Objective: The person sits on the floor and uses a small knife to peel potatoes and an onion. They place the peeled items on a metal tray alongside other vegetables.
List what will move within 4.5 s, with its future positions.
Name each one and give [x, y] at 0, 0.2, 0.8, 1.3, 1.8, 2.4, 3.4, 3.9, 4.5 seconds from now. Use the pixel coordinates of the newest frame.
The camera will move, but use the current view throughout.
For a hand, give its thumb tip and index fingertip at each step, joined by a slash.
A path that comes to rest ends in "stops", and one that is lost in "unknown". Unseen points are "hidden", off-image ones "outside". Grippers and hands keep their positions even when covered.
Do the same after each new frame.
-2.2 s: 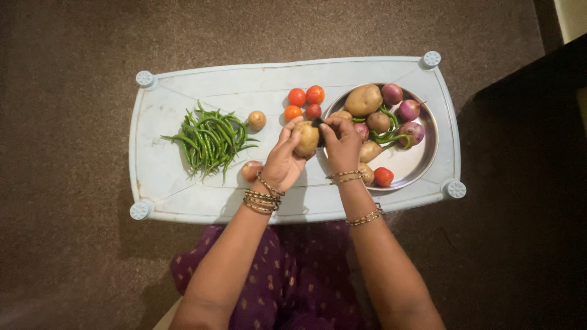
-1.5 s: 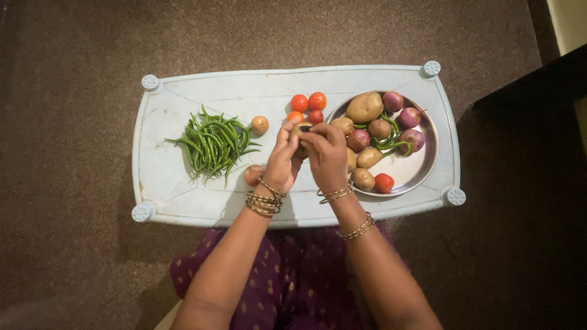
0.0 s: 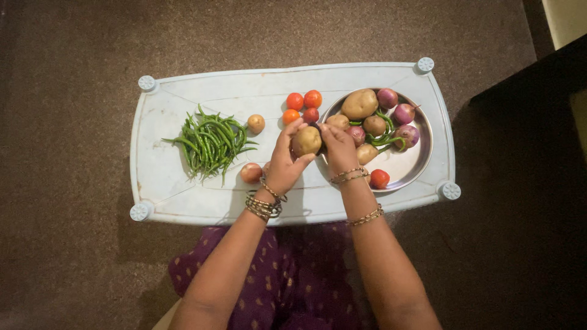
light brown potato: [306, 141] [304, 140] [285, 134] [300, 149] [290, 135] [292, 141] [297, 148] [294, 145] [302, 149]
small black cloth: [319, 134] [311, 126] [296, 139] [298, 135] [289, 136] [290, 135] [301, 134] [292, 141] [311, 134]
left hand: [314, 157]/[300, 121] [307, 147]/[301, 122] [269, 130]/[286, 120] [288, 137]/[297, 128] [277, 131]/[290, 120] [284, 134]/[294, 129] [286, 134]/[296, 129] [274, 132]/[299, 129] [297, 141]/[302, 134]
right hand: [323, 127]/[313, 126] [318, 127]/[318, 121] [302, 143]/[299, 135] [303, 139]/[303, 131] [292, 143]/[292, 136] [292, 144]/[293, 138] [310, 138]/[306, 129] [294, 151]/[290, 143] [312, 134]/[314, 131]

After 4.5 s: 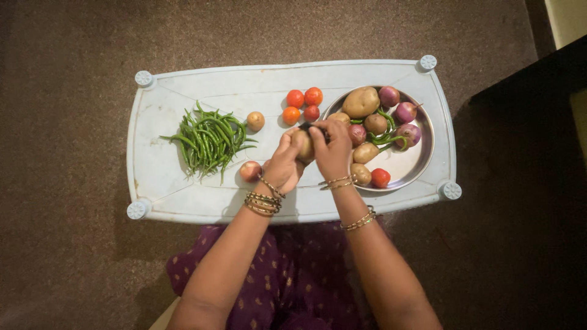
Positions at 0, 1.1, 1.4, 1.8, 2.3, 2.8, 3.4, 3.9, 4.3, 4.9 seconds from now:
light brown potato: [303, 145] [295, 138] [291, 133] [283, 130] [290, 139] [298, 154] [299, 156] [300, 143] [294, 144] [293, 145]
small black cloth: [312, 129] [308, 133] [295, 133] [295, 132] [325, 131] [318, 133] [312, 130] [330, 131] [305, 131] [292, 140]
left hand: [297, 137]/[302, 130] [285, 131]/[291, 121] [281, 125]/[294, 126] [268, 123]/[286, 116] [281, 127]/[287, 121] [298, 133]/[301, 132] [302, 137]/[304, 130] [292, 135]/[298, 124] [281, 128]/[300, 125] [276, 126]/[302, 122]
right hand: [313, 129]/[315, 126] [311, 133]/[311, 130] [297, 143]/[296, 134] [299, 145]/[296, 138] [352, 113]/[329, 116] [318, 134]/[322, 122] [318, 135]/[322, 115] [330, 129]/[330, 122] [300, 139]/[294, 126] [293, 140]/[292, 133]

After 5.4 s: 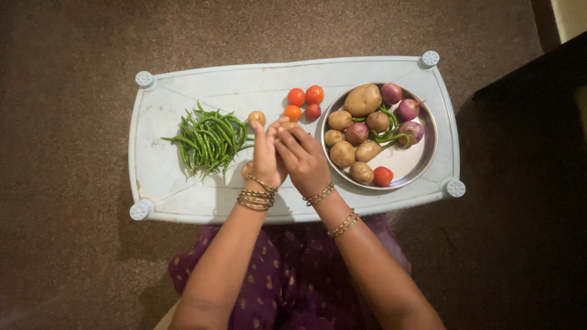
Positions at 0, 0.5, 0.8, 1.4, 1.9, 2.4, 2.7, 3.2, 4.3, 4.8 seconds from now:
light brown potato: [289, 132] [303, 146] [311, 155] [291, 134] [301, 148] [291, 140] [291, 138] [281, 132] [288, 132] [296, 148]
small black cloth: [297, 149] [304, 157] [313, 142] [310, 137] [309, 133] [296, 139] [299, 142] [286, 143] [286, 140] [303, 136]
left hand: [250, 123]/[286, 119] [297, 136]/[315, 131] [305, 141]/[306, 130] [258, 123]/[286, 118] [273, 127]/[299, 122] [282, 127]/[286, 121] [284, 128]/[286, 121] [266, 123]/[278, 118] [275, 125]/[288, 115] [283, 128]/[299, 124]
right hand: [283, 150]/[278, 138] [308, 135]/[304, 126] [328, 117]/[316, 116] [290, 159]/[282, 144] [314, 126]/[312, 124] [297, 138]/[301, 134] [299, 140]/[305, 137] [288, 155]/[285, 152] [286, 148]/[287, 145] [306, 130]/[304, 124]

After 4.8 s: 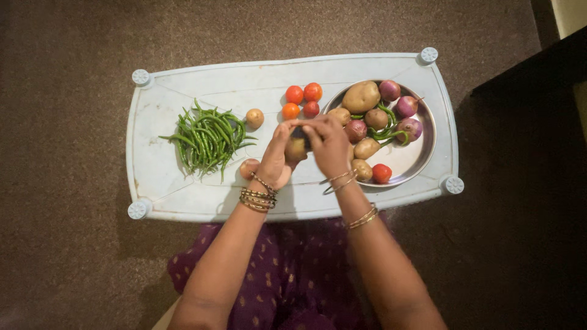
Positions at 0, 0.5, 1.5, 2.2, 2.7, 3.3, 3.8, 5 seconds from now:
light brown potato: [295, 147] [298, 146] [299, 144] [293, 135] [304, 142] [283, 128] [309, 145] [307, 145]
small black cloth: [302, 135] [305, 133] [311, 133] [289, 144] [319, 140] [283, 142] [319, 133] [313, 131]
left hand: [282, 127]/[298, 122] [295, 130]/[299, 123] [287, 130]/[300, 123] [282, 129]/[290, 118] [302, 143]/[298, 123] [266, 124]/[290, 120] [298, 137]/[307, 128] [310, 144]/[301, 122]
right hand: [305, 129]/[303, 123] [306, 131]/[309, 127] [313, 125]/[315, 125] [296, 141]/[291, 136] [318, 127]/[312, 129] [283, 153]/[285, 149] [323, 126]/[323, 119] [320, 126]/[315, 122]

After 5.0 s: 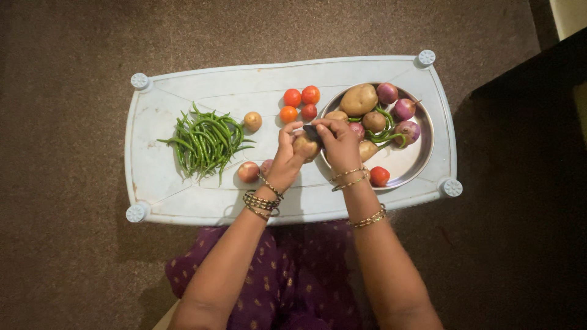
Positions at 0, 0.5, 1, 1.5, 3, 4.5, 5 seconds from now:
light brown potato: [306, 146] [301, 147] [304, 147] [285, 134] [298, 145] [289, 132] [296, 145]
small black cloth: [312, 132] [299, 137] [313, 131] [277, 148] [307, 134] [292, 137] [300, 132]
left hand: [310, 145]/[301, 124] [306, 143]/[295, 121] [298, 134]/[307, 127] [252, 122]/[280, 120] [285, 129]/[297, 126] [273, 124]/[287, 113] [279, 129]/[301, 127]
right hand: [319, 127]/[314, 123] [307, 136]/[305, 131] [313, 131]/[312, 124] [283, 163]/[275, 153] [313, 130]/[309, 124] [296, 146]/[294, 137] [303, 135]/[301, 127]

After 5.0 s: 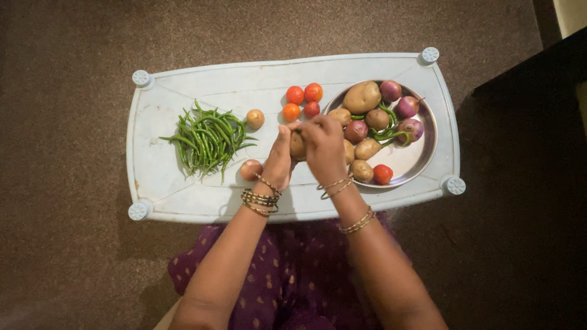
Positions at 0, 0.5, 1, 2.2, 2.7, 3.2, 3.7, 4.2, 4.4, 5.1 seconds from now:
light brown potato: [297, 144] [297, 139] [289, 130] [290, 132] [298, 143] [291, 133] [301, 142] [292, 136] [282, 128] [302, 142]
small black cloth: [301, 131] [308, 126] [288, 141] [301, 137] [301, 133] [287, 145] [308, 131] [295, 134] [283, 145] [312, 130]
left hand: [280, 128]/[302, 126] [288, 129]/[295, 122] [273, 123]/[287, 115] [276, 123]/[285, 113] [280, 128]/[295, 121] [256, 122]/[287, 115] [273, 131]/[302, 121] [281, 126]/[285, 118] [269, 121]/[281, 115] [292, 132]/[300, 124]
right hand: [304, 134]/[302, 126] [309, 131]/[309, 122] [295, 146]/[289, 140] [305, 136]/[301, 130] [305, 135]/[303, 129] [289, 155]/[281, 146] [311, 130]/[309, 124] [298, 140]/[299, 133] [287, 153]/[286, 148] [314, 127]/[310, 123]

